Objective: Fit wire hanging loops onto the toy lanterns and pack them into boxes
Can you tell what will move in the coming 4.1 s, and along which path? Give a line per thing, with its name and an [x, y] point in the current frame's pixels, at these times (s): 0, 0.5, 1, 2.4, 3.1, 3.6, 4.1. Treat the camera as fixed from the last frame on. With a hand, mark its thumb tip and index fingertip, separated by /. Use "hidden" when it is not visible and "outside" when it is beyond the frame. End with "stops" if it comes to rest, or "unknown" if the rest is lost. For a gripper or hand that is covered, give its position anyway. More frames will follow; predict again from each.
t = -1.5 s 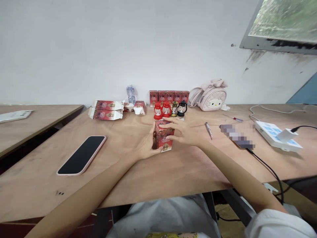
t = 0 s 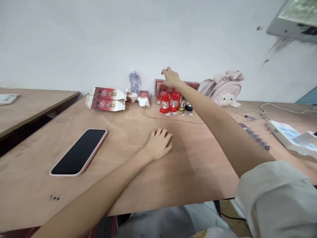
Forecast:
red toy lantern: [165, 104] [165, 106] [178, 105] [157, 122] stops
left hand: [171, 144]/[172, 137] [171, 144]/[172, 137] [175, 142]/[170, 124] [156, 119]/[152, 119] stops
right hand: [161, 82]/[162, 75] [161, 102]/[161, 96] [168, 106]/[173, 102] [162, 125]/[161, 115] [176, 119]/[173, 119] [179, 116]/[175, 114] [181, 115]/[178, 115]

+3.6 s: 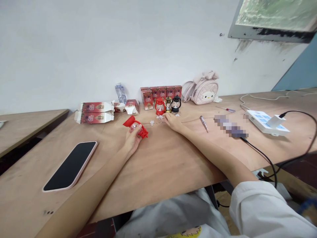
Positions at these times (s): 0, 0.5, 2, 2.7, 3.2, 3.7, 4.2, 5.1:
red toy lantern: [136, 126] [136, 127] [136, 126] [137, 126] [137, 126] [139, 127] [141, 128] [145, 130]
left hand: [142, 125]/[139, 125] [142, 125]/[140, 125] [143, 125]/[140, 126] [144, 125]/[140, 126] [144, 125]/[140, 126] [148, 128]/[142, 126] [151, 130]/[144, 126] [153, 135]/[145, 126]
right hand: [165, 118]/[162, 117] [168, 118]/[165, 118] [166, 121]/[162, 121] [167, 120]/[164, 120] [167, 120]/[162, 119] [162, 122]/[159, 121] [161, 121]/[156, 121] [163, 125]/[161, 126]

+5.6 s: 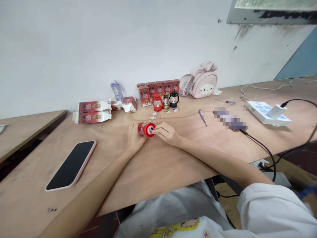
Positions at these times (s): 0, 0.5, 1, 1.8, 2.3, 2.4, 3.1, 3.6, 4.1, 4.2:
red toy lantern: [147, 130] [147, 129] [148, 130] [148, 130] [149, 130] [149, 130] [149, 130] [142, 125] stops
left hand: [150, 134]/[145, 125] [149, 133]/[144, 125] [149, 133]/[145, 125] [149, 134]/[145, 125] [149, 134]/[145, 125] [149, 134]/[145, 125] [150, 134]/[146, 125] [146, 130]/[138, 122] stops
right hand: [155, 133]/[152, 134] [159, 131]/[149, 130] [155, 132]/[151, 132] [155, 132]/[153, 133] [155, 133]/[154, 134] [156, 132]/[154, 136] [156, 134]/[154, 136] [157, 123]/[155, 120] [151, 122]/[148, 119] [151, 122]/[149, 119]

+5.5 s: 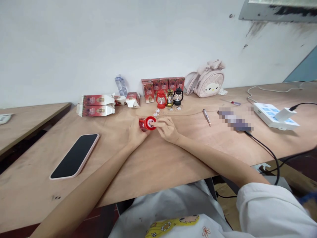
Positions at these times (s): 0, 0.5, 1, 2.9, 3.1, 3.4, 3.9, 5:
red toy lantern: hidden [144, 122] [145, 122] [147, 123] [149, 126] [152, 131] stops
small white battery cover: [156, 114] [156, 114] [156, 114] [157, 122] [155, 126] [155, 130] [154, 133] [154, 134]
right hand: [157, 126]/[151, 125] [156, 129]/[146, 123] [157, 115]/[156, 111] [157, 125]/[158, 123] [156, 128]/[156, 127] [155, 128]/[156, 128] [152, 129]/[154, 132] [153, 130]/[154, 132]

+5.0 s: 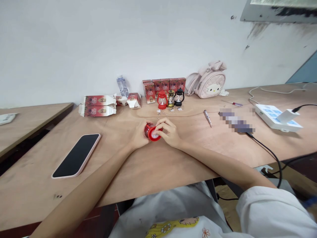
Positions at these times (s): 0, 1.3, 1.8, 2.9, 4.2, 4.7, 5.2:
red toy lantern: [152, 132] [152, 133] [152, 133] [143, 121] [146, 126] stops
left hand: [154, 136]/[153, 126] [155, 136]/[153, 127] [155, 135]/[152, 126] [150, 124]/[142, 116] [152, 128]/[146, 121] [151, 129]/[145, 118] [150, 128]/[147, 123]
right hand: [154, 131]/[155, 132] [155, 135]/[155, 135] [153, 135]/[152, 129] [162, 115]/[159, 112] [161, 112]/[158, 112] stops

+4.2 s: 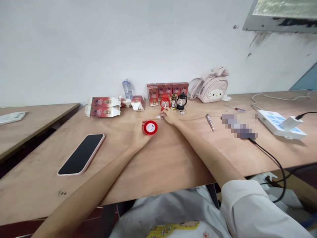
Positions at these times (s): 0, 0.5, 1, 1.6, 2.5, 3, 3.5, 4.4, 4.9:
left hand: [155, 130]/[150, 123] [154, 131]/[148, 120] [153, 130]/[151, 125] [148, 132]/[151, 126] [157, 130]/[152, 124] [156, 130]/[149, 125] [156, 130]/[148, 125] [153, 128]/[145, 127] [152, 129]/[143, 127]

